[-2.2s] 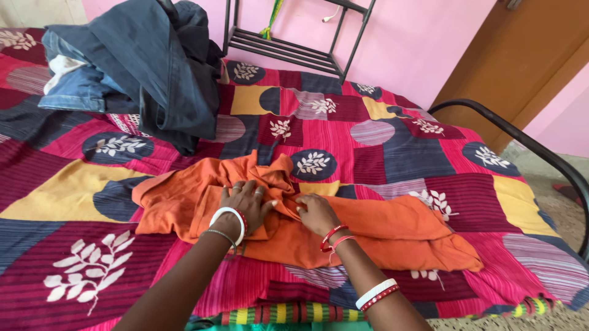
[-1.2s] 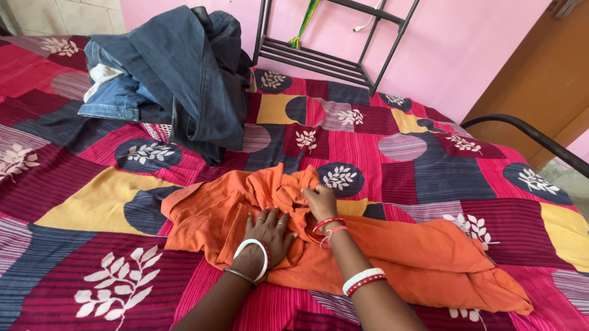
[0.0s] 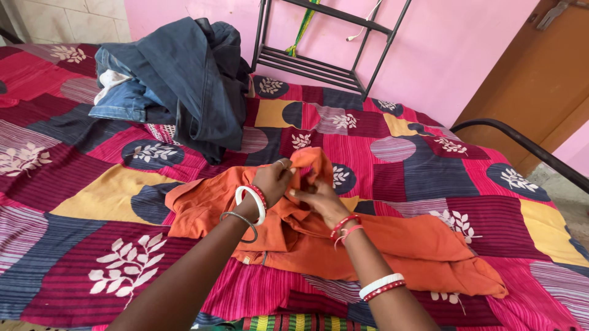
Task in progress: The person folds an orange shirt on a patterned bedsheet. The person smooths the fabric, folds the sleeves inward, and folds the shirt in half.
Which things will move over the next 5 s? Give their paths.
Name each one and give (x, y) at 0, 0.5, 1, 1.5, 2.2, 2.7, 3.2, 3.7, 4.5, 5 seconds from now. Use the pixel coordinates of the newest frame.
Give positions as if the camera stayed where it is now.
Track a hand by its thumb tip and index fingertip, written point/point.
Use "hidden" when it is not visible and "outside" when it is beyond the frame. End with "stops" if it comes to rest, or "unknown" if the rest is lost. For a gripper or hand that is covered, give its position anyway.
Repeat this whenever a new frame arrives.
left hand: (291, 171)/(290, 168) (274, 180)/(278, 170) (269, 192)/(264, 184) (261, 210)/(251, 208) (253, 198)/(250, 206) (256, 209)/(258, 206) (254, 180)/(254, 200) (259, 170)/(254, 174) (274, 214)/(262, 216) (250, 142)/(254, 142)
right hand: (296, 192)/(298, 184) (313, 168)/(305, 162) (295, 188)/(303, 150) (298, 196)/(301, 187) (318, 230)/(313, 223) (289, 207)/(292, 211) (315, 187)/(310, 179) (301, 199)/(291, 199) (297, 211)/(293, 212) (328, 150)/(335, 136)

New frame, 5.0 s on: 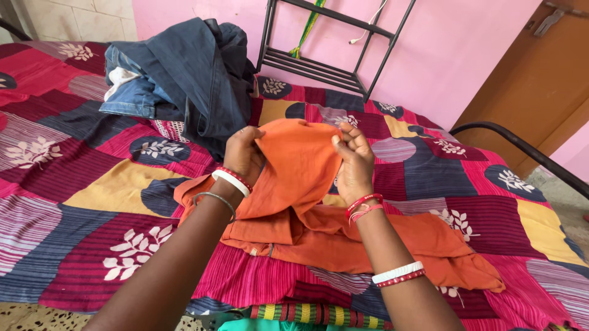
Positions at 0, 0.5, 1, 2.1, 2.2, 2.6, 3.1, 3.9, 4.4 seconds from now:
left hand: (260, 133)/(264, 133) (272, 146)/(274, 148) (269, 148)/(268, 147) (283, 156)/(267, 133) (285, 166)/(281, 146) (276, 145)/(279, 143) (278, 170)/(262, 158) (257, 151)/(249, 159) (264, 198)/(257, 162)
right hand: (336, 142)/(343, 129) (320, 160)/(314, 165) (325, 151)/(320, 147) (316, 153)/(319, 121) (318, 151)/(322, 117) (298, 179)/(297, 151) (303, 171)/(301, 160) (302, 174)/(309, 158) (289, 190)/(285, 173)

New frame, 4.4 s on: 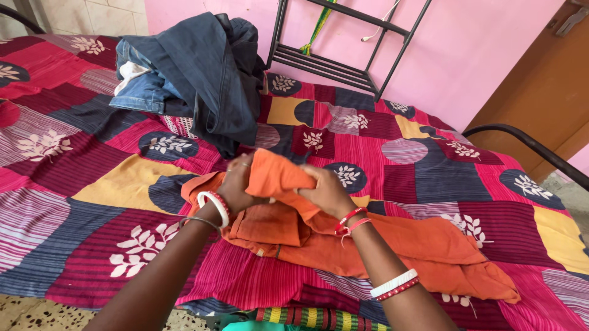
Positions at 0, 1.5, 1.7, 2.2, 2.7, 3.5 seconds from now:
left hand: (272, 198)/(266, 162) (246, 191)/(230, 180) (253, 180)/(241, 170) (263, 187)/(257, 169) (288, 227)/(294, 207) (277, 217)/(290, 205)
right hand: (298, 191)/(294, 174) (303, 210)/(306, 203) (310, 205)/(315, 189) (317, 207)/(319, 200) (340, 240)/(335, 224) (382, 242)/(370, 233)

